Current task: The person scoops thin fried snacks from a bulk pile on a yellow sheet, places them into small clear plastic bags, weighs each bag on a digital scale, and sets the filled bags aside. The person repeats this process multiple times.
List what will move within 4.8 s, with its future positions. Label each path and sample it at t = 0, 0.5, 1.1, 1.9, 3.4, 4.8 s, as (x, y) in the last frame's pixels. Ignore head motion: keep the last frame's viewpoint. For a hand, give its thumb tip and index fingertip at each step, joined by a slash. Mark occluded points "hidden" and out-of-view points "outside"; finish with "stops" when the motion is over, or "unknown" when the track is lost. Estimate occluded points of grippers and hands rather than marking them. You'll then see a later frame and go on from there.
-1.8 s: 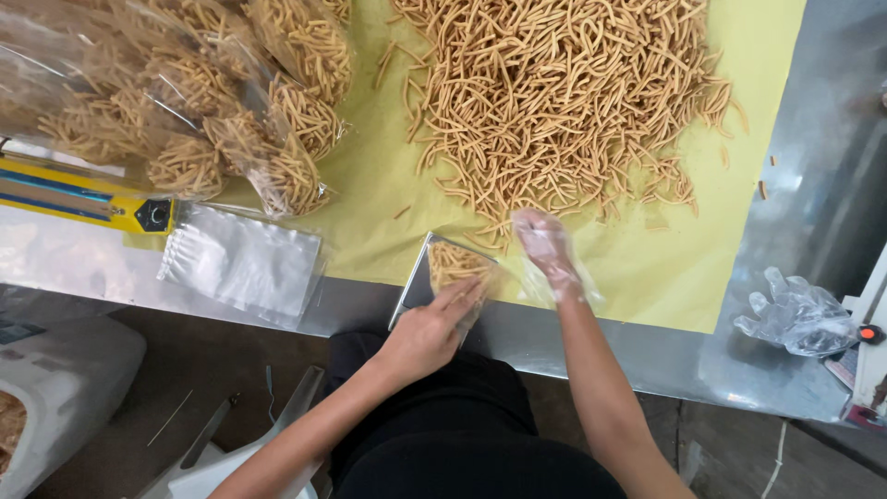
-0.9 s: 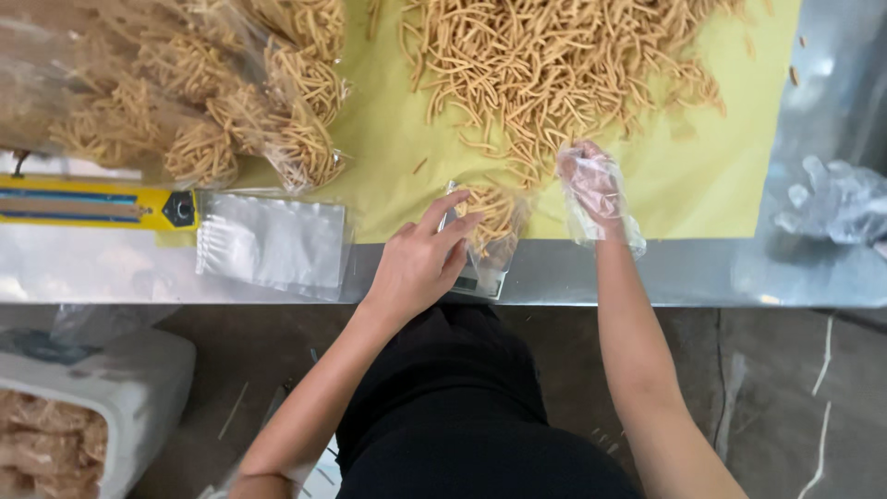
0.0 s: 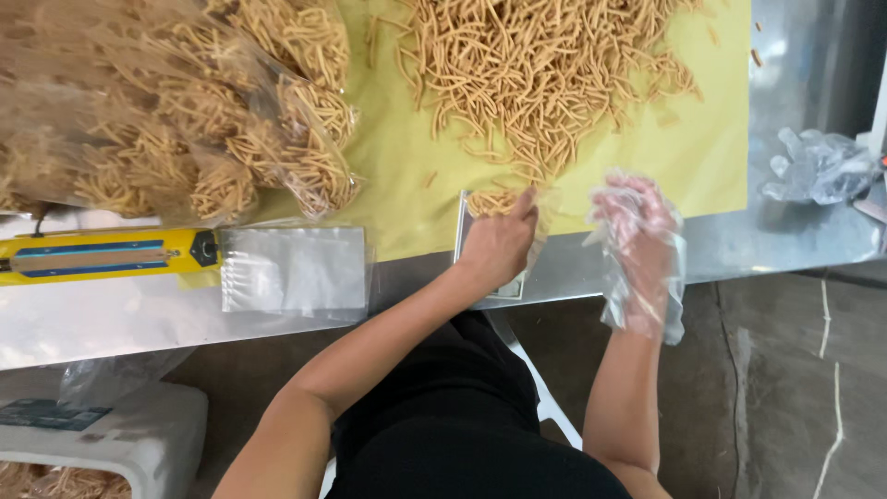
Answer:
clear plastic snack bag: (504, 211) (497, 209) (484, 224) (484, 224) (497, 209) outside
left hand: (511, 241)/(522, 211) (521, 254)/(532, 232) (422, 281)/(422, 247) (422, 288)/(418, 256) (531, 249)/(526, 241) outside
right hand: (605, 196)/(611, 182) (509, 152)/(513, 139) (498, 143)/(500, 143) (492, 140)/(504, 138) (621, 235)/(629, 234) (507, 194)/(511, 176)

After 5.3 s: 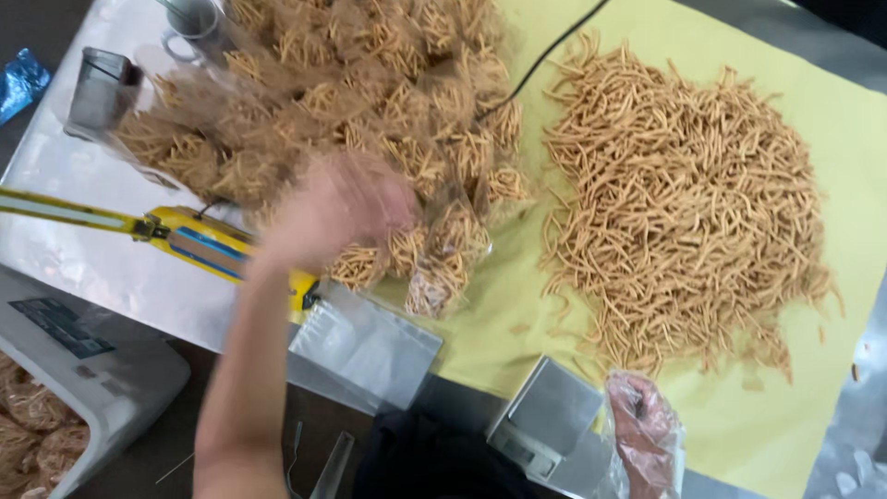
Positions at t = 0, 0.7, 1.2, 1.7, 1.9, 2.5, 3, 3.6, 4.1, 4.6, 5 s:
clear plastic snack bag: hidden (371, 315) (382, 318) (381, 323) (379, 319) (530, 258) (548, 239) (544, 247) (590, 249) (598, 250) (578, 248)
handful of fried snack sticks: hidden hidden hidden hidden hidden hidden (629, 256) (686, 259) (665, 273) hidden hidden
left hand: (371, 221)/(380, 219) (421, 381)/(407, 359) (398, 360)/(399, 356) (403, 332)/(409, 320) (392, 324)/(405, 311) (544, 293)/(559, 275) (559, 266)/(575, 247) (597, 263)/(601, 243) (605, 288)/(615, 231) (587, 280)/(592, 214) (569, 276)/(572, 211)
right hand: (613, 391)/(622, 381) (611, 424)/(621, 410) (612, 422)/(621, 408) (629, 419)/(629, 411) (658, 412)/(644, 402) (617, 305)/(595, 289) (666, 272)/(654, 254) (729, 289)/(715, 257) (711, 288)/(712, 249) (688, 273)/(684, 241) (566, 321)/(529, 315)

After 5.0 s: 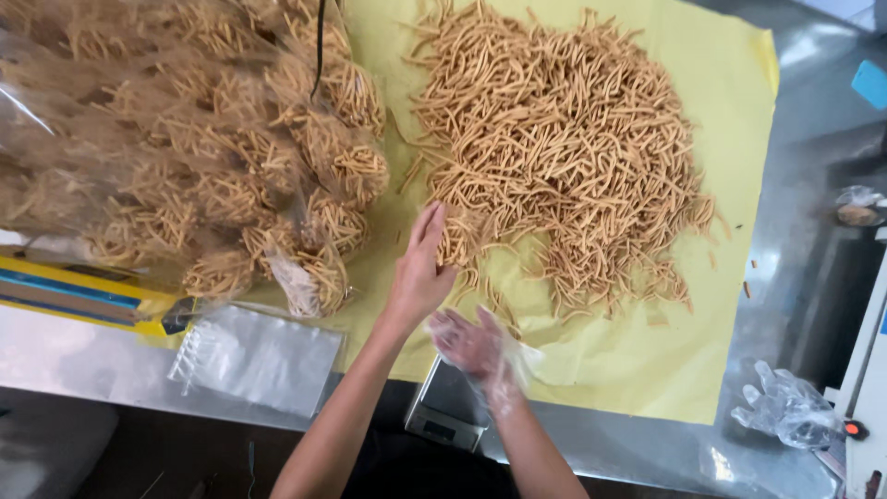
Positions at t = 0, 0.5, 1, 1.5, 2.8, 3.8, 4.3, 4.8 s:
clear plastic snack bag: (457, 238) (453, 261) (458, 255) (464, 284) (486, 387) (500, 400) stops
left hand: (452, 270)/(439, 202) (453, 294)/(453, 228) (469, 279)/(467, 219) (472, 306)/(467, 248) (470, 418)/(499, 386) (471, 414)/(496, 398) (462, 421)/(487, 405) (456, 416)/(477, 398)
right hand: (481, 304)/(445, 306) (544, 217)/(519, 208) (553, 249)/(559, 236) (575, 323)/(581, 309) (503, 310)/(514, 300) (569, 345)/(575, 345) (598, 332)/(601, 335) (565, 403)/(572, 400)

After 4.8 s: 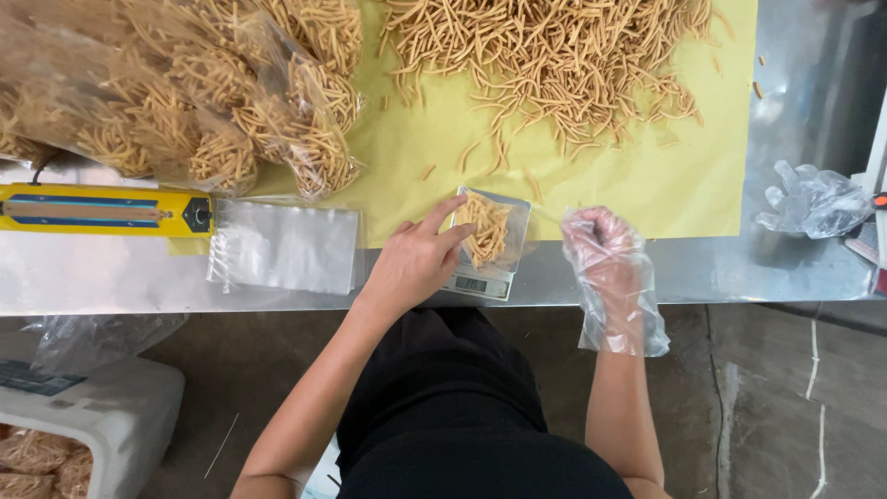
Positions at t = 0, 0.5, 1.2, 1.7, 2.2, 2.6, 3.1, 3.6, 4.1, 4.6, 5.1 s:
clear plastic snack bag: (489, 230) (491, 221) (453, 228) (378, 214) (394, 186) (402, 130) (418, 143) (410, 121) outside outside outside
left hand: (452, 252)/(470, 229) (483, 257)/(503, 235) (437, 273)/(455, 226) (374, 251)/(388, 202) (393, 238)/(407, 184) (404, 175)/(425, 125) (423, 182)/(446, 130) (418, 156)/(444, 95) outside outside outside
right hand: (562, 225)/(568, 220) (590, 211)/(596, 211) (520, 169)/(521, 155) (437, 97)/(428, 81) (361, 26)/outside (435, 49)/(424, 26) (467, 9)/(461, 10) (423, 92)/(418, 73) (523, 64)/(506, 41) outside outside

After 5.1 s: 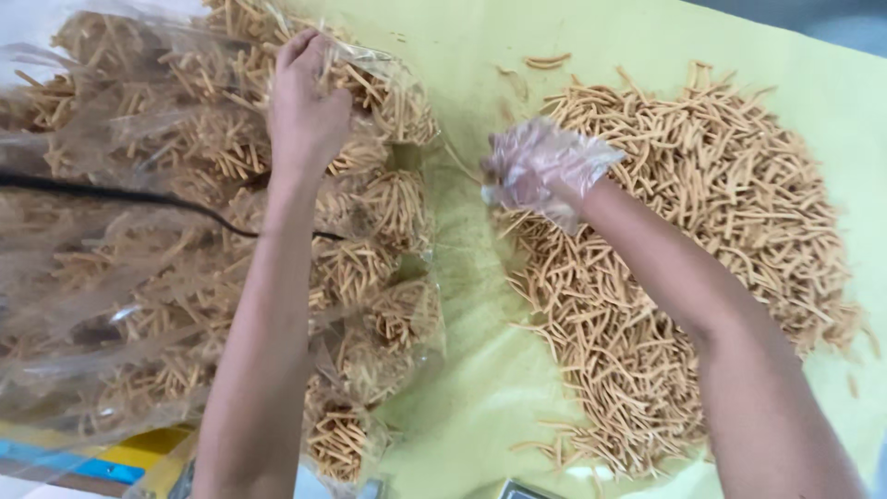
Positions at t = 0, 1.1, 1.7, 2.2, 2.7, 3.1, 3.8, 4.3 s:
clear plastic snack bag: (381, 94) (383, 146) (383, 146) (383, 146) (383, 146) (383, 146) hidden hidden
left hand: (331, 94)/(319, 24) (493, 422)/(507, 400) outside/(430, 493) outside/(341, 495) outside outside outside/(339, 496) (418, 492)/(394, 477)
right hand: (497, 207)/(506, 191) (537, 71)/(555, 31) (506, 271)/(506, 259) (614, 361)/(600, 344) (509, 267)/(500, 229) (470, 293)/(458, 262) (672, 436)/(657, 410) (626, 464)/(591, 461)

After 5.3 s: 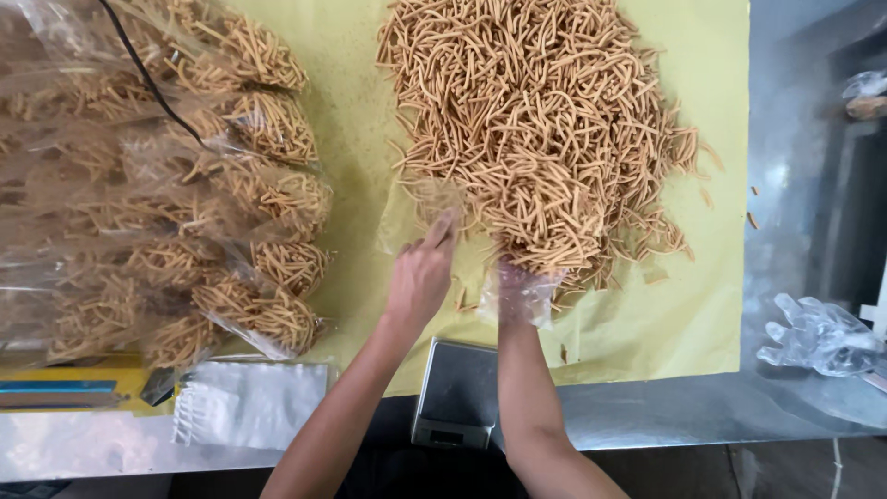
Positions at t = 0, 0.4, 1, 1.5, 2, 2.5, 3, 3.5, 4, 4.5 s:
clear plastic snack bag: (423, 215) (420, 231) (436, 248) (439, 255) (425, 265) (439, 260) (462, 238) (457, 244) (454, 249) (445, 306)
handful of fried snack sticks: (546, 222) (572, 248) (544, 248) (524, 245) (496, 238) hidden hidden hidden hidden hidden
handful of fried snack sticks: hidden hidden hidden hidden hidden hidden hidden (542, 216) (575, 238) (500, 259)
left hand: (434, 260)/(453, 221) (482, 248)/(485, 231) (503, 277)/(486, 208) (501, 282)/(470, 209) (481, 280)/(453, 214) (475, 279)/(456, 206) (484, 255)/(464, 191) (477, 280)/(471, 209) (491, 271)/(483, 207) (461, 313)/(447, 239)
right hand: (571, 242)/(551, 211) (611, 268)/(586, 229) (608, 266)/(600, 217) (597, 274)/(589, 208) (540, 242)/(528, 194) (611, 300)/(603, 289) (562, 271)/(542, 254) (580, 231)/(560, 199) (629, 255)/(609, 205) (571, 292)/(593, 234)

